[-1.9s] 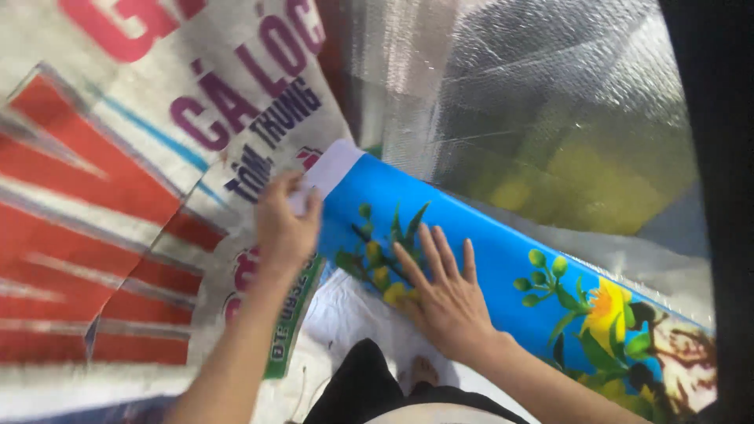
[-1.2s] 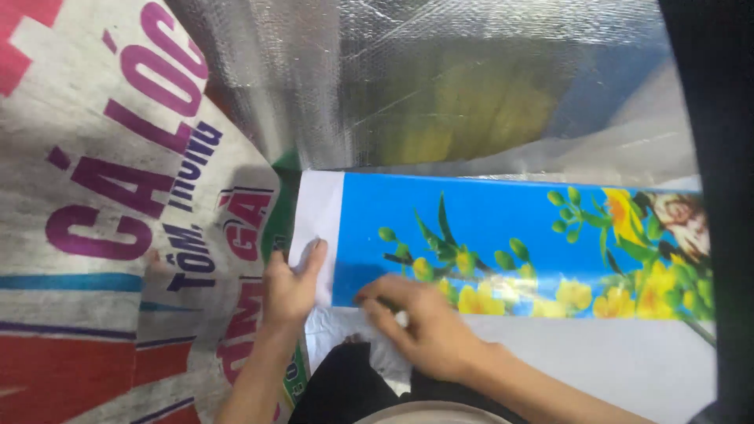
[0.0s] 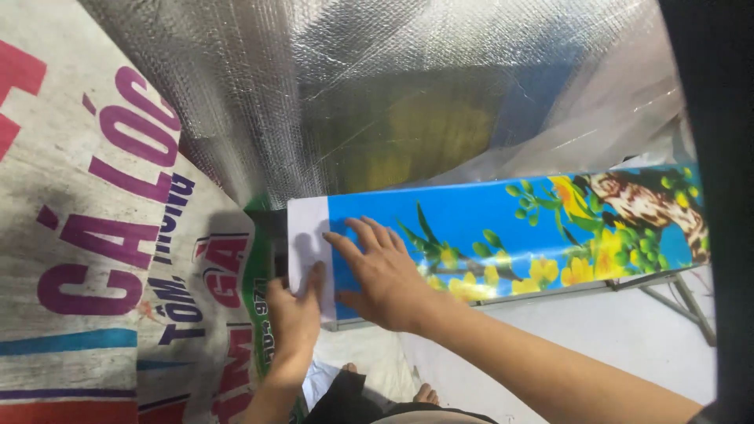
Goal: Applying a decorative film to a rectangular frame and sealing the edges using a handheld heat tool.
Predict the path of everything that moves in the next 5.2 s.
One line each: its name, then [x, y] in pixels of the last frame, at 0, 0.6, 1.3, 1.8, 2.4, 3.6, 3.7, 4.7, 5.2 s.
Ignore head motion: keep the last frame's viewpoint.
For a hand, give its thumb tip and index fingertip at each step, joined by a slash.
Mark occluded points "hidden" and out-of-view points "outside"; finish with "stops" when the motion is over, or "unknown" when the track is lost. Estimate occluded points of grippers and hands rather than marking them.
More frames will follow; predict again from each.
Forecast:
blue floral decorative film strip: [507, 236] [510, 223] [504, 236] [501, 226] [500, 226] [498, 215] [497, 219] [495, 220] [497, 225]
left hand: [319, 268]/[298, 280] [329, 267]/[306, 277] [331, 270]/[298, 271] [329, 269]/[311, 274] [329, 269]/[311, 270] [333, 247]/[303, 241] [333, 244]/[304, 237] [322, 262]/[308, 243] [325, 267]/[310, 244]
right hand: [345, 297]/[328, 235] [344, 297]/[329, 222] [349, 308]/[325, 205] [340, 300]/[324, 214] [340, 291]/[327, 216] [359, 295]/[330, 231] [360, 277]/[330, 229] [316, 317]/[330, 245] [339, 263]/[337, 249]

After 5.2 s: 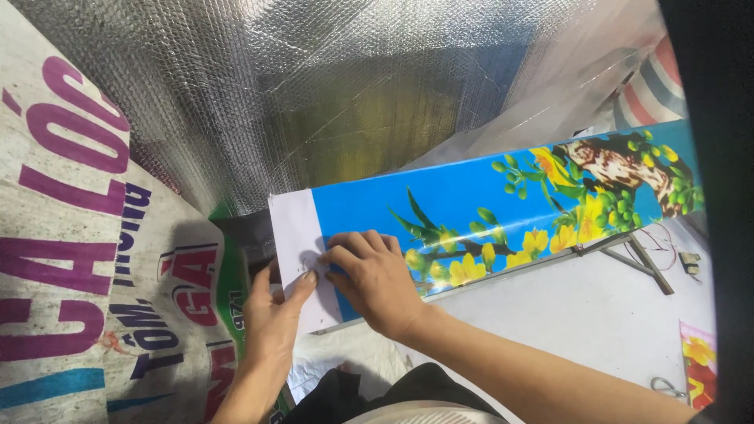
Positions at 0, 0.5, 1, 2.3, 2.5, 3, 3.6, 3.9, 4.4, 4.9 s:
blue floral decorative film strip: [485, 217] [485, 215] [484, 209] [483, 191] [472, 192] [479, 213] [484, 192] [479, 201] [476, 208] [476, 219]
left hand: [313, 282]/[290, 259] [320, 283]/[296, 217] [331, 277]/[322, 219] [371, 247]/[366, 222] [302, 253]/[266, 219] [273, 280]/[261, 271] [204, 219]/[203, 201] [279, 277]/[275, 264] [279, 273]/[272, 269] [278, 274]/[262, 255]
right hand: [330, 276]/[326, 261] [334, 277]/[328, 261] [343, 283]/[327, 254] [419, 266]/[403, 255] [395, 292]/[380, 234] [384, 305]/[350, 239] [385, 191]/[402, 207] [378, 223]/[396, 235] [383, 221]/[384, 236] [371, 268]/[359, 258]

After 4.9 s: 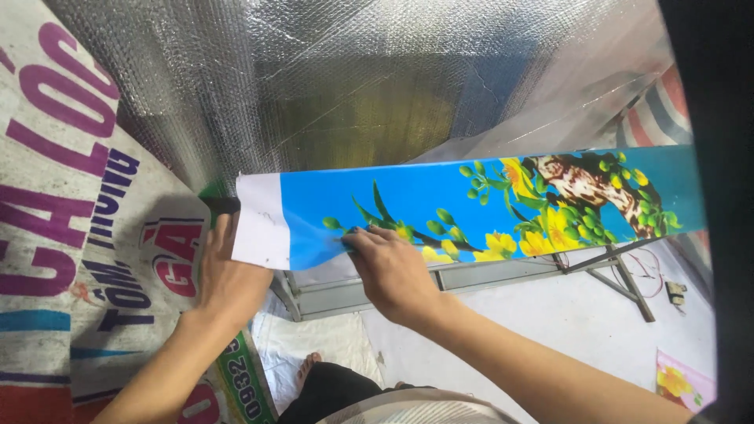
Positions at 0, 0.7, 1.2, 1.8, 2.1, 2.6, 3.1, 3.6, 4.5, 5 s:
left hand: [265, 247]/[252, 228] [266, 248]/[262, 234] [264, 251]/[259, 240] [266, 249]/[260, 233] [254, 257]/[254, 239] [258, 256]/[256, 228] [255, 254]/[254, 235] [252, 264]/[252, 256] [243, 268]/[249, 247] [249, 268]/[248, 245]

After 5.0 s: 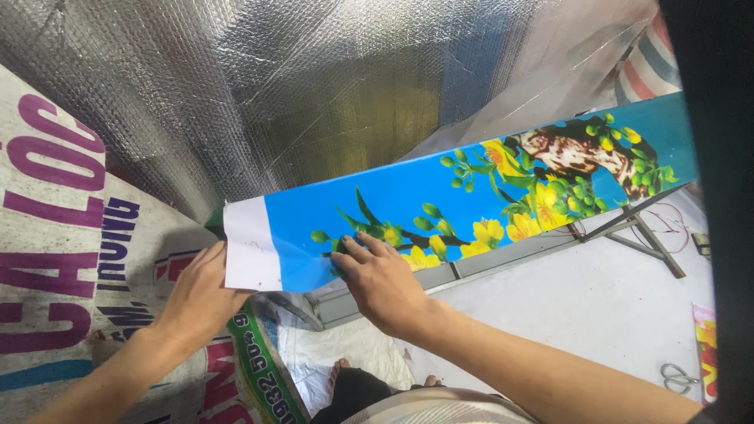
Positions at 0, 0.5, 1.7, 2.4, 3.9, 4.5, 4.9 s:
left hand: [251, 283]/[249, 261] [252, 283]/[251, 271] [233, 263]/[238, 243] [262, 268]/[249, 257] [256, 268]/[252, 248] [253, 271]/[252, 263] [262, 261]/[254, 271]

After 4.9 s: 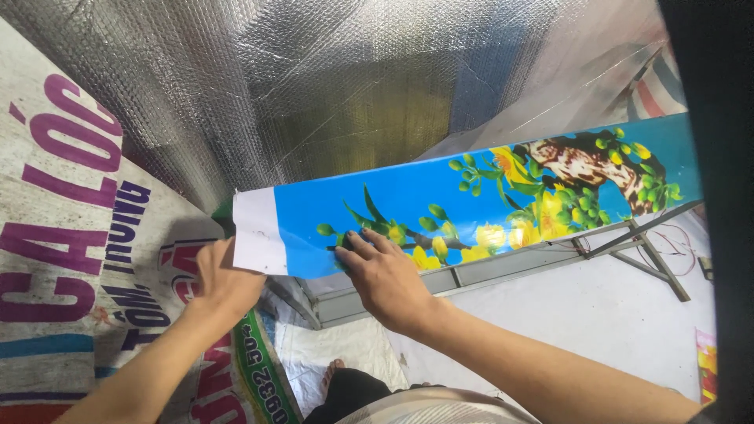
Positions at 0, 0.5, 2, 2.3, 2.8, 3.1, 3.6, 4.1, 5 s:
left hand: [264, 255]/[256, 264] [254, 249]/[252, 259] [254, 246]/[258, 272] [261, 256]/[258, 265] [270, 254]/[267, 268] [281, 256]/[273, 269] [283, 260]/[277, 262] [277, 262]/[273, 269] [286, 245]/[279, 263]
right hand: [351, 263]/[336, 248] [349, 260]/[334, 246] [352, 276]/[331, 249] [348, 307]/[338, 248] [305, 284]/[274, 250] [311, 293]/[282, 250] [301, 295]/[275, 250] [313, 304]/[278, 252] [311, 297]/[282, 244]

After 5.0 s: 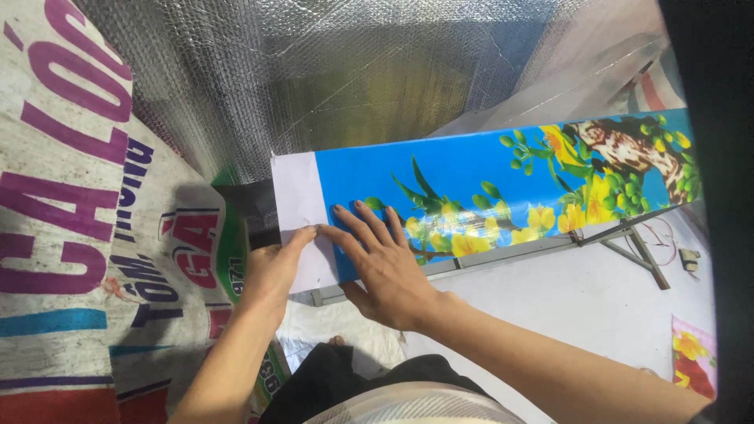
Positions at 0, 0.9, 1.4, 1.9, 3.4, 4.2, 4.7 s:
left hand: [322, 228]/[308, 245] [310, 233]/[314, 242] [319, 222]/[311, 240] [323, 223]/[315, 241] [268, 207]/[282, 228] [297, 232]/[289, 242] [282, 221]/[285, 195]
right hand: [347, 283]/[320, 227] [591, 171]/[625, 187] [554, 179]/[546, 194] [555, 182]/[549, 196] [331, 235]/[320, 224] [347, 265]/[312, 221] [312, 286]/[318, 221]

